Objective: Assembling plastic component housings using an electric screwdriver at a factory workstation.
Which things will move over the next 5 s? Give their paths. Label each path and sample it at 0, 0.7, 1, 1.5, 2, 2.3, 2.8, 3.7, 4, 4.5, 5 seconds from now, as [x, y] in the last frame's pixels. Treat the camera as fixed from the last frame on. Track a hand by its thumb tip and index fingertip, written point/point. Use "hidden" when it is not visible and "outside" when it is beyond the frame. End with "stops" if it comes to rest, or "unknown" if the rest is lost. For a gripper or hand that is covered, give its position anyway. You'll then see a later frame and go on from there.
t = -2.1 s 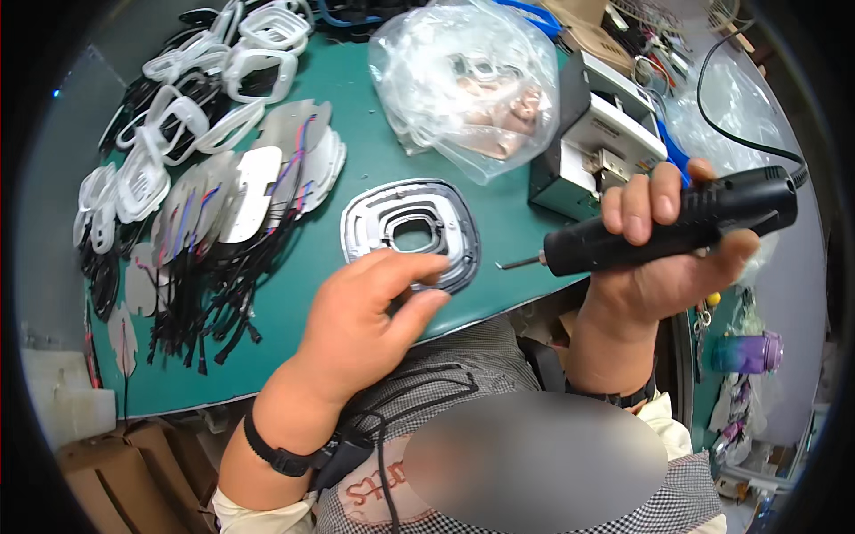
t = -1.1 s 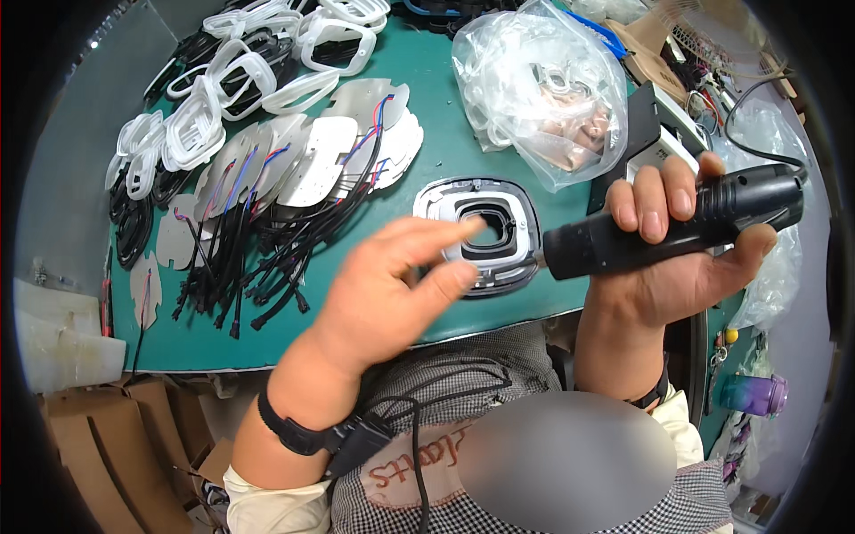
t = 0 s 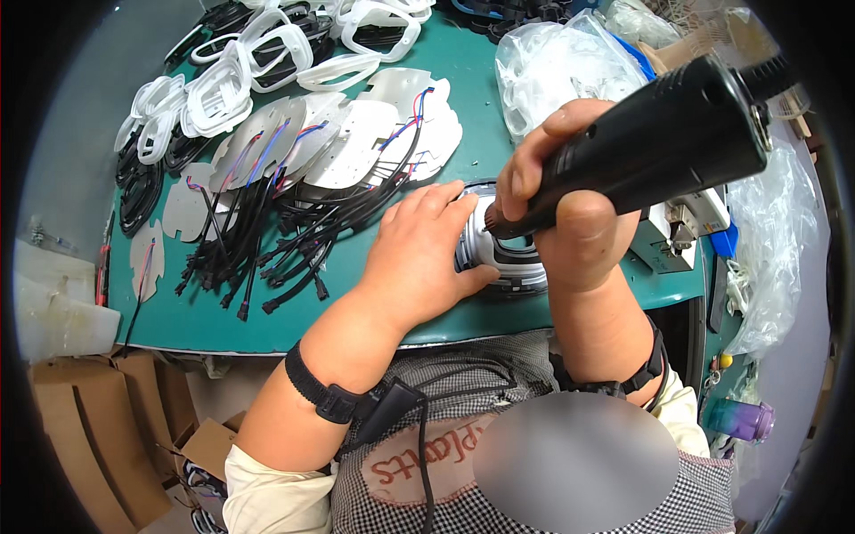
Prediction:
black electric screwdriver: [635, 150] [657, 180] [715, 202] [687, 216] [687, 247] [689, 245] [688, 246] [683, 234] [685, 234] [685, 237] [679, 239]
black and white square housing: [497, 240] [491, 238] [508, 239] [520, 239] stops
small clear lens: hidden hidden hidden hidden hidden hidden [580, 82] [517, 231] [519, 236] [518, 236] [525, 238]
left hand: [482, 273]/[471, 200] [477, 274]/[470, 200] [474, 271]/[468, 193] [477, 238]/[481, 172] [597, 113]/[600, 103] [567, 105]/[564, 98] [594, 84]/[580, 70] [507, 218]/[509, 212] [513, 226]/[513, 221] [514, 294]/[530, 244] [520, 293]/[528, 245]
right hand: [581, 204]/[552, 102] [583, 215]/[575, 129] [733, 198]/[696, 154] [662, 234]/[654, 182] [638, 250]/[668, 213] [645, 249]/[673, 212] [642, 245]/[669, 212] [673, 231]/[681, 198] [674, 231]/[682, 197] [677, 234]/[685, 201] [677, 238]/[683, 204]

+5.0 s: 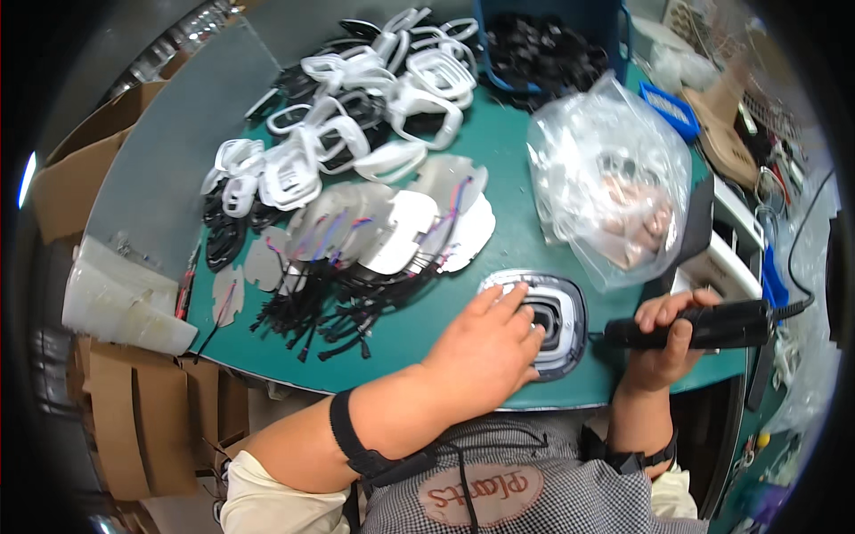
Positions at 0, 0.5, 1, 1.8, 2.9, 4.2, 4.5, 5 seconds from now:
black electric screwdriver: [688, 327] [692, 329] [696, 335] [690, 342] [693, 328] [573, 300] [561, 303] [557, 304]
small black plastic ring: hidden hidden hidden [496, 122] [527, 321] hidden hidden hidden
left hand: [529, 374]/[540, 332] [448, 225]/[447, 188] [522, 101]/[512, 77] [498, 130]/[483, 142] [509, 346]/[518, 336] [532, 337]/[532, 315] [529, 335]/[531, 300] [532, 335]/[535, 301]
right hand: [682, 328]/[699, 286] [679, 334]/[700, 292] [675, 341]/[692, 309] [660, 347]/[685, 314] [681, 329]/[698, 287] [558, 333]/[584, 289] [552, 337]/[575, 296] [555, 338]/[569, 299]

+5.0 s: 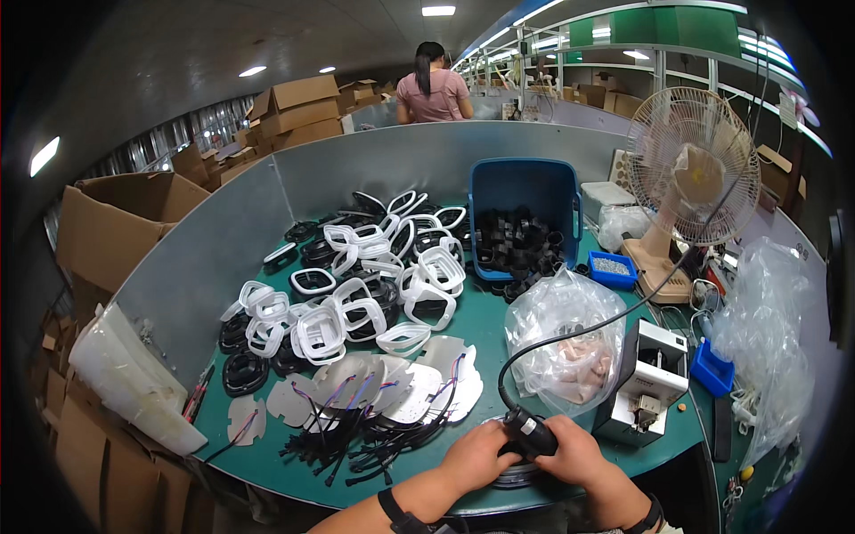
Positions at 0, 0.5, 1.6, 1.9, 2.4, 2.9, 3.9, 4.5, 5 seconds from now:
black electric screwdriver: [533, 435] [532, 435] [531, 428] [531, 427] [531, 424] [542, 418] [543, 422] [558, 429] [551, 427]
right hand: [534, 459]/[542, 431] [534, 461]/[540, 433] [522, 453]/[530, 427] [521, 450]/[533, 425] [521, 451]/[534, 426] [531, 443]/[542, 422] [529, 442]/[540, 428] [542, 441]/[546, 432] [542, 443]/[543, 435]

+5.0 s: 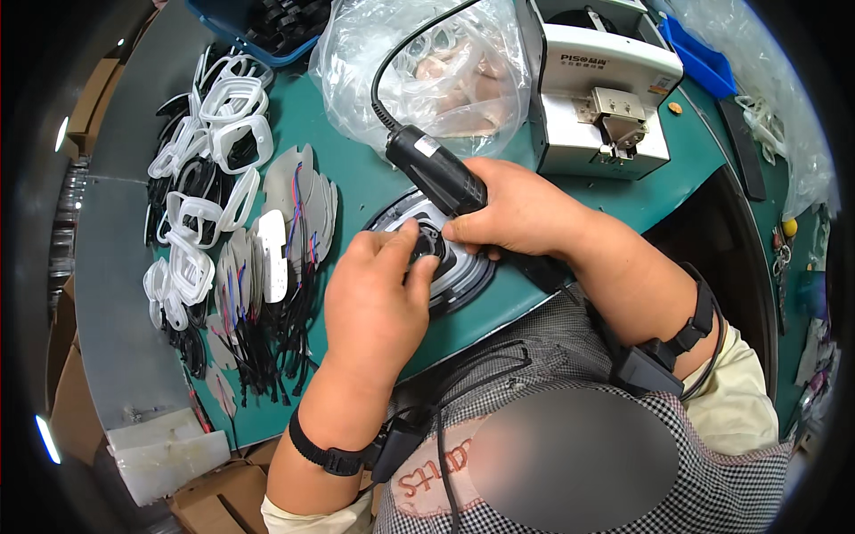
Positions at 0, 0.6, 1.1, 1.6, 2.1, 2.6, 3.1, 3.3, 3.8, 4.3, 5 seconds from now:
black electric screwdriver: [458, 195] [465, 195] [474, 199] [546, 162] [610, 156] [763, 131] [789, 148] [771, 133] [722, 97] [658, 143] [513, 115]
silver plate with wires: [238, 276] [238, 276] [238, 276] [238, 276] [239, 280] [191, 343] [205, 335] [217, 325] [271, 307] [374, 276] [423, 246]
left hand: [426, 265]/[415, 227] [429, 276]/[414, 225] [438, 269]/[418, 224] [269, 306]/[230, 277] [251, 284]/[241, 308] [190, 331]/[187, 308] [228, 363]/[180, 292] [248, 362]/[193, 286] [301, 373]/[244, 278] [397, 331]/[335, 239] [448, 298]/[395, 208]
right hand: [452, 231]/[456, 212] [452, 231]/[458, 212] [455, 226]/[464, 205] [514, 206]/[511, 144] [562, 199]/[567, 117] [771, 120]/[730, 41] unknown

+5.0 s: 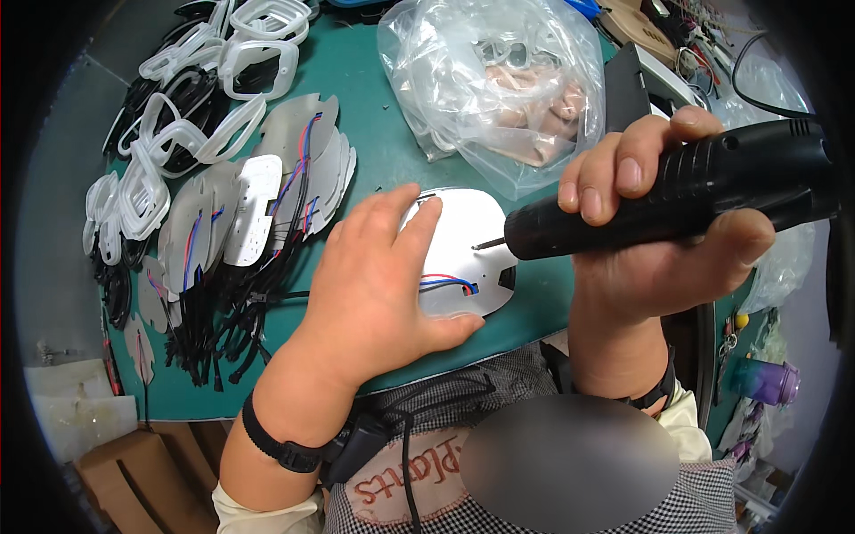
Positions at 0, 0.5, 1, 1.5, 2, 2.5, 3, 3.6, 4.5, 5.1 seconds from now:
black electric screwdriver: [675, 191] [661, 194] [678, 160] [779, 253] [734, 275] [726, 310] [719, 308] [720, 345] [652, 285] [592, 241]
black and white square housing: [454, 260] [449, 259] [455, 262] [470, 274] [473, 271] [438, 276] [438, 276] [438, 276] [442, 271] [443, 266]
silver plate with wires: [452, 254] [449, 253] [454, 254] [456, 264] [462, 264] [436, 265] stops
left hand: [455, 315]/[436, 203] [455, 313]/[431, 204] [455, 315]/[437, 207] [439, 325]/[436, 216] [443, 326]/[435, 213] [510, 346]/[505, 315] [482, 344]/[470, 348] [426, 337]/[447, 301] [440, 336]/[387, 204] [443, 344]/[391, 211]
right hand: [780, 286]/[683, 100] [732, 284]/[597, 90] [722, 191]/[638, 109] [817, 281]/[788, 207] [760, 303]/[737, 230] [800, 377]/[790, 244] [802, 364]/[787, 226] [804, 412]/[801, 261] [764, 408]/[716, 171] [704, 427]/[647, 136]

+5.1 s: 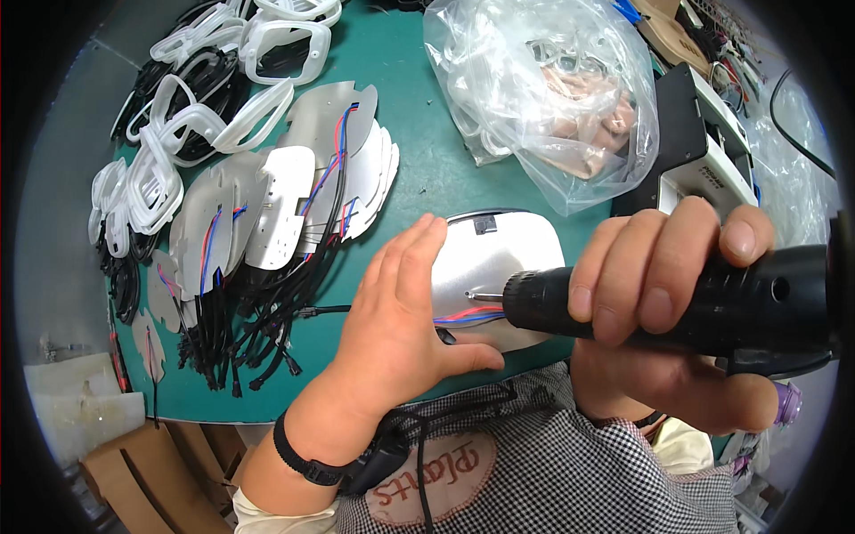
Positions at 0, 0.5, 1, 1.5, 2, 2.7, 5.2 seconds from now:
black electric screwdriver: [681, 302] [620, 371] [759, 286] [711, 271] [703, 288] [683, 222] hidden
black and white square housing: [489, 280] [483, 282] [490, 285] [493, 283] [487, 280] [202, 462] outside
silver plate with wires: [489, 280] [479, 284] [489, 283] [491, 279] [491, 328] [196, 474] outside
left hand: [482, 358]/[440, 220] [486, 352]/[438, 223] [490, 348]/[438, 217] [490, 348]/[432, 220] [465, 372]/[432, 303] [220, 482]/[197, 486] [292, 523]/[297, 515]
right hand: [737, 465]/[752, 222] [617, 529]/[625, 219] [807, 353]/[763, 201] [667, 301]/[686, 216] [660, 322]/[680, 236] [709, 198]/[692, 169] [696, 124]/[678, 118]

